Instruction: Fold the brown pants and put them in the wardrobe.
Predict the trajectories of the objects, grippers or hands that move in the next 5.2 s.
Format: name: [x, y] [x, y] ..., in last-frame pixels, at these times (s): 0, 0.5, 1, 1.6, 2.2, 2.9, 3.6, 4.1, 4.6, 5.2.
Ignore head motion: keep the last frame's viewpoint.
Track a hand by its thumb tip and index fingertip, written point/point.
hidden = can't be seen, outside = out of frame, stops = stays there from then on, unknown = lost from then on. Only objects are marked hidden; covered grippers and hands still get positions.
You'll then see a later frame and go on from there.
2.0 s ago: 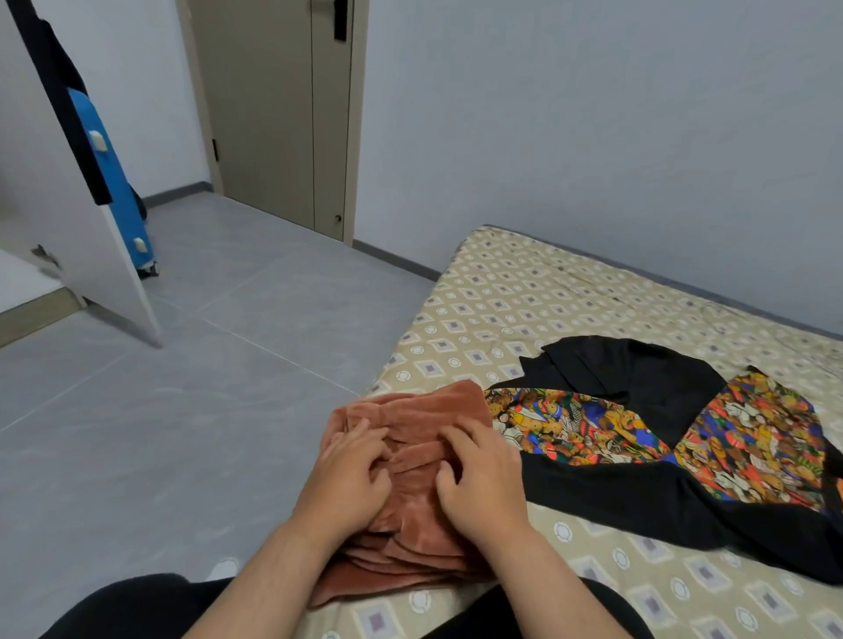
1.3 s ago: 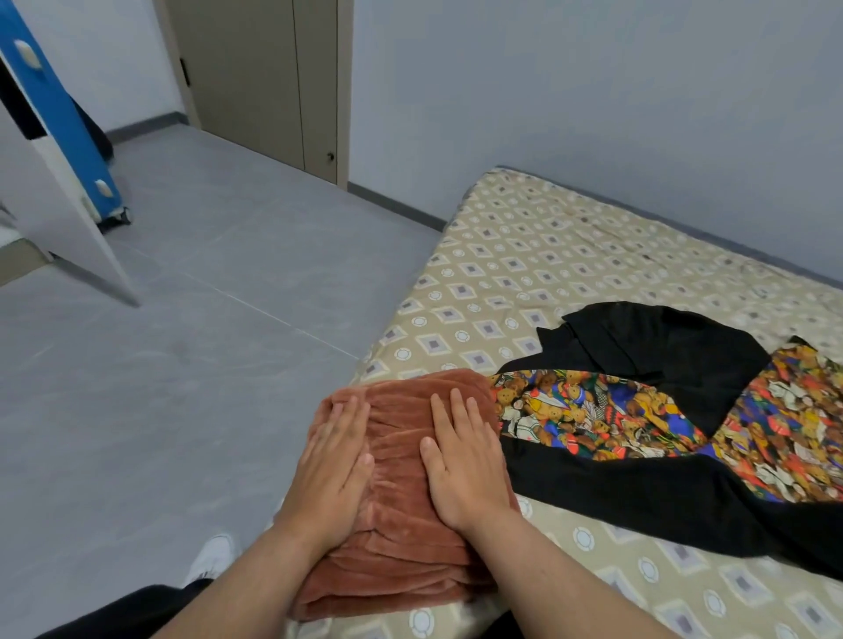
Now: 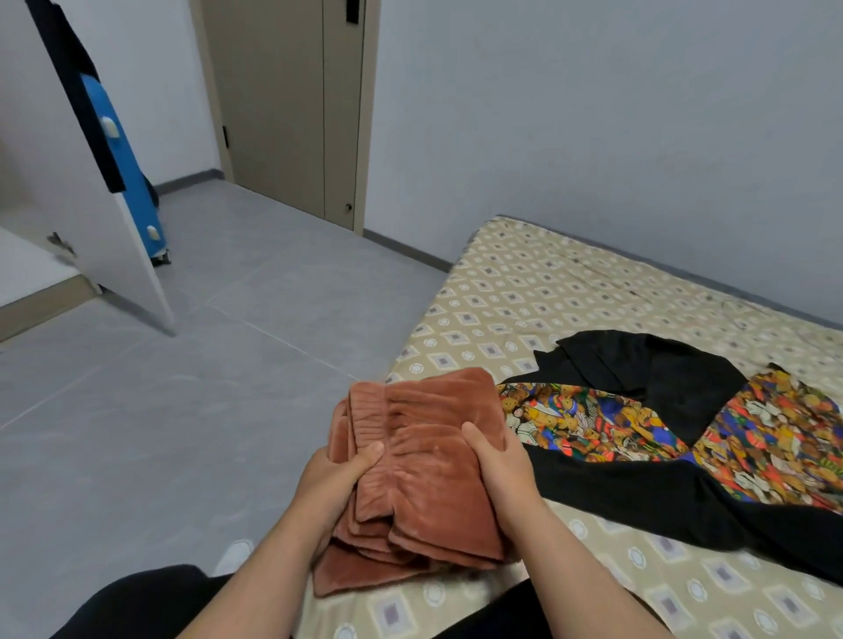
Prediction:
brown velvet pants: [419, 477] [413, 372] [408, 333] outside outside outside hidden outside outside outside
left hand: [381, 446]/[375, 450] [390, 356]/[378, 350] [381, 327]/[375, 320] outside/[88, 21] outside unknown
right hand: [463, 423]/[471, 417] [441, 351]/[464, 334] [431, 317]/[454, 305] outside outside outside unknown

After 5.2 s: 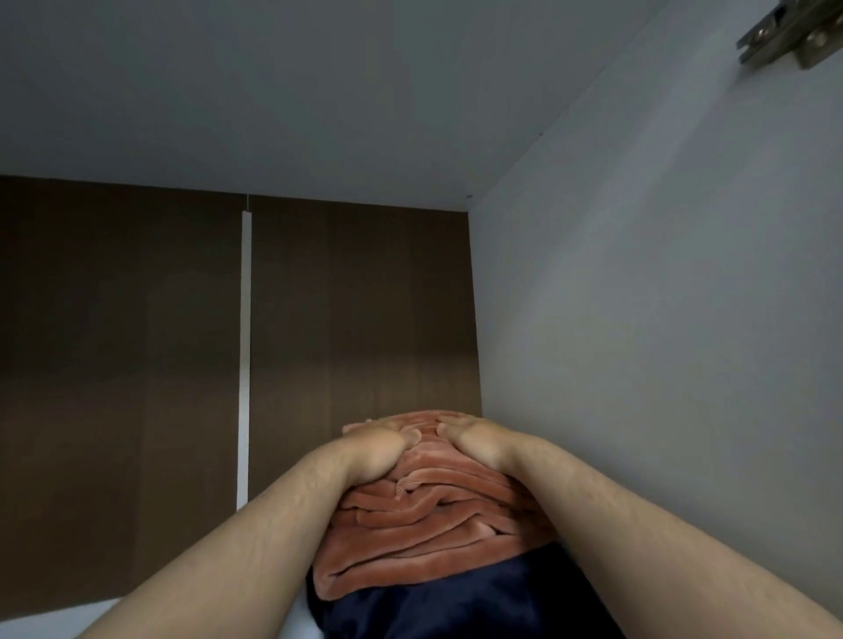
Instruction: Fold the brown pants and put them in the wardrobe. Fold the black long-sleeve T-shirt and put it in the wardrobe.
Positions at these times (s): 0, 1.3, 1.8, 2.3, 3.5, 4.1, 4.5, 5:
brown velvet pants: [428, 507] [441, 502] [457, 536] [457, 536] hidden hidden hidden hidden
left hand: [415, 427]/[410, 421] [413, 438]/[410, 430] [445, 559]/[436, 497] unknown
right hand: [441, 420]/[438, 417] [503, 452]/[513, 431] [686, 593]/[635, 480] unknown

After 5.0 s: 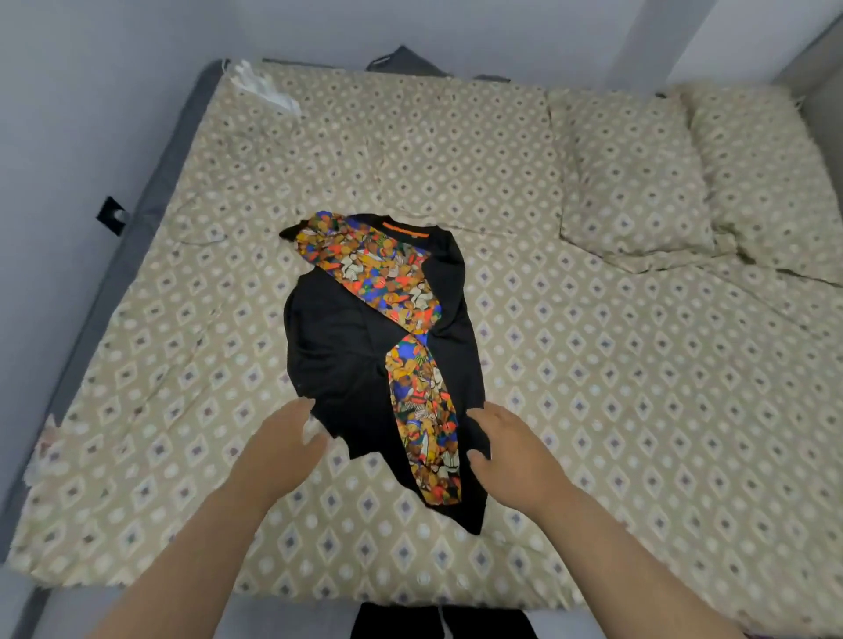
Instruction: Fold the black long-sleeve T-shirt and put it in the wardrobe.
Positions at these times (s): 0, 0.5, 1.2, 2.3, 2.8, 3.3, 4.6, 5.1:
black long-sleeve T-shirt with teddy bear print: [389, 343] [384, 337] [389, 337] [399, 386] [442, 202] outside outside outside
left hand: [322, 429]/[310, 394] [368, 412]/[346, 382] [383, 394]/[385, 369] [369, 377]/[354, 377] [339, 67]/[374, 11] unknown
right hand: [467, 444]/[469, 402] [408, 435]/[415, 404] [487, 381]/[471, 384] [491, 304]/[469, 299] outside outside unknown

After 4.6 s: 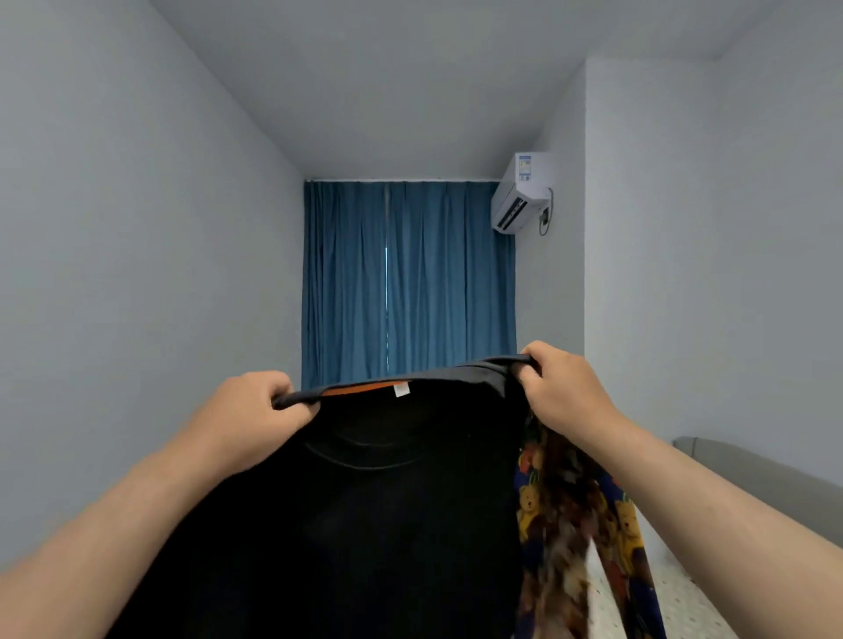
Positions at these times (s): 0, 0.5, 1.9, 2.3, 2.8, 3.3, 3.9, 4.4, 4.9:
black long-sleeve T-shirt with teddy bear print: [389, 520] [383, 495] outside outside outside outside outside outside outside
left hand: [313, 402]/[276, 419] [290, 382]/[275, 399] [193, 618]/outside outside outside outside outside outside outside
right hand: [521, 361]/[520, 374] [511, 338]/[518, 363] [461, 468]/[504, 499] [377, 638]/outside [364, 622]/outside outside outside outside outside

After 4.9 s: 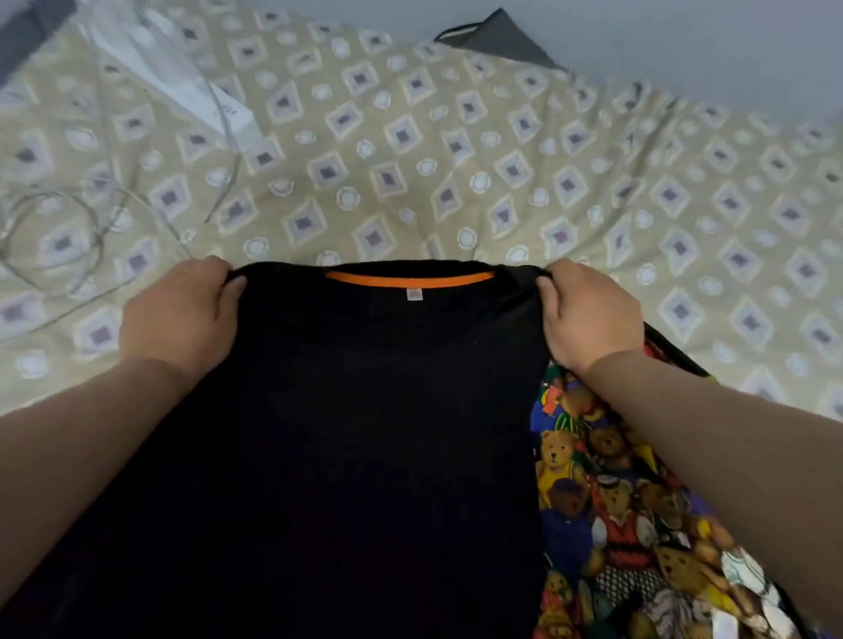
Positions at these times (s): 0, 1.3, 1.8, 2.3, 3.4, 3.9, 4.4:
black long-sleeve T-shirt with teddy bear print: [402, 468] [435, 532] [546, 616] [516, 456] [827, 473] hidden hidden
left hand: [233, 274]/[221, 291] [450, 531]/[429, 467] unknown
right hand: [548, 276]/[555, 287] outside outside outside outside unknown

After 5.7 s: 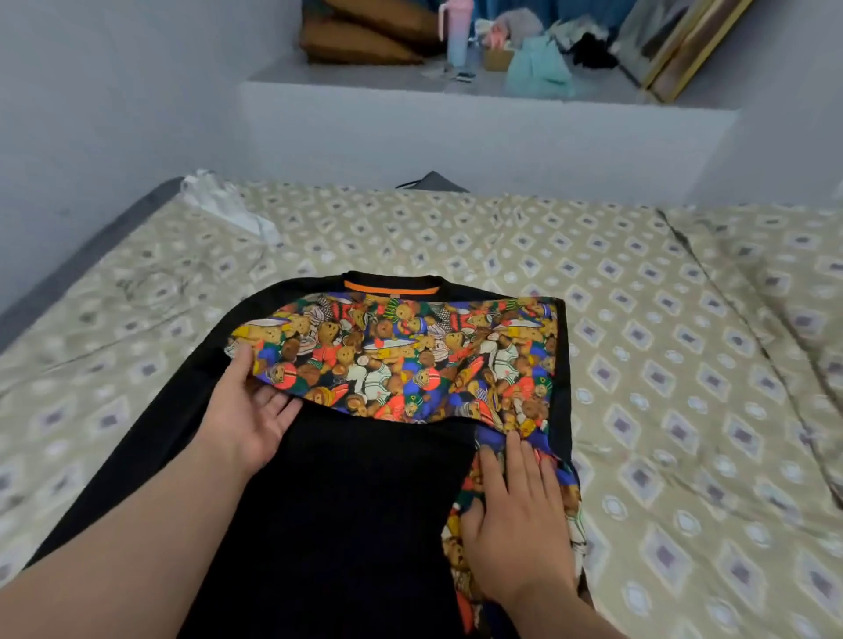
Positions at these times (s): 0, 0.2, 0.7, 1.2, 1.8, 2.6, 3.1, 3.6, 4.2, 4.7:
black long-sleeve T-shirt with teddy bear print: [362, 455] [369, 451] [384, 448] [378, 460] [343, 462] [340, 465] [350, 497] [325, 446] [318, 453] [341, 462]
left hand: [259, 342]/[284, 351] [269, 361]/[284, 363] [301, 393]/[301, 393] [296, 393]/[268, 381] [276, 350]/[283, 357] [174, 416]/[149, 419] outside [58, 374]/[34, 376] [77, 336]/[112, 326] [183, 401]/[134, 367]
right hand: [475, 498]/[486, 445] [476, 493]/[489, 445] [603, 479]/[618, 479] [544, 392]/[571, 360] [380, 423]/[394, 381] [387, 434]/[407, 398] [386, 430]/[406, 389] [396, 438]/[408, 391] [389, 433]/[408, 392] [390, 432]/[409, 391]

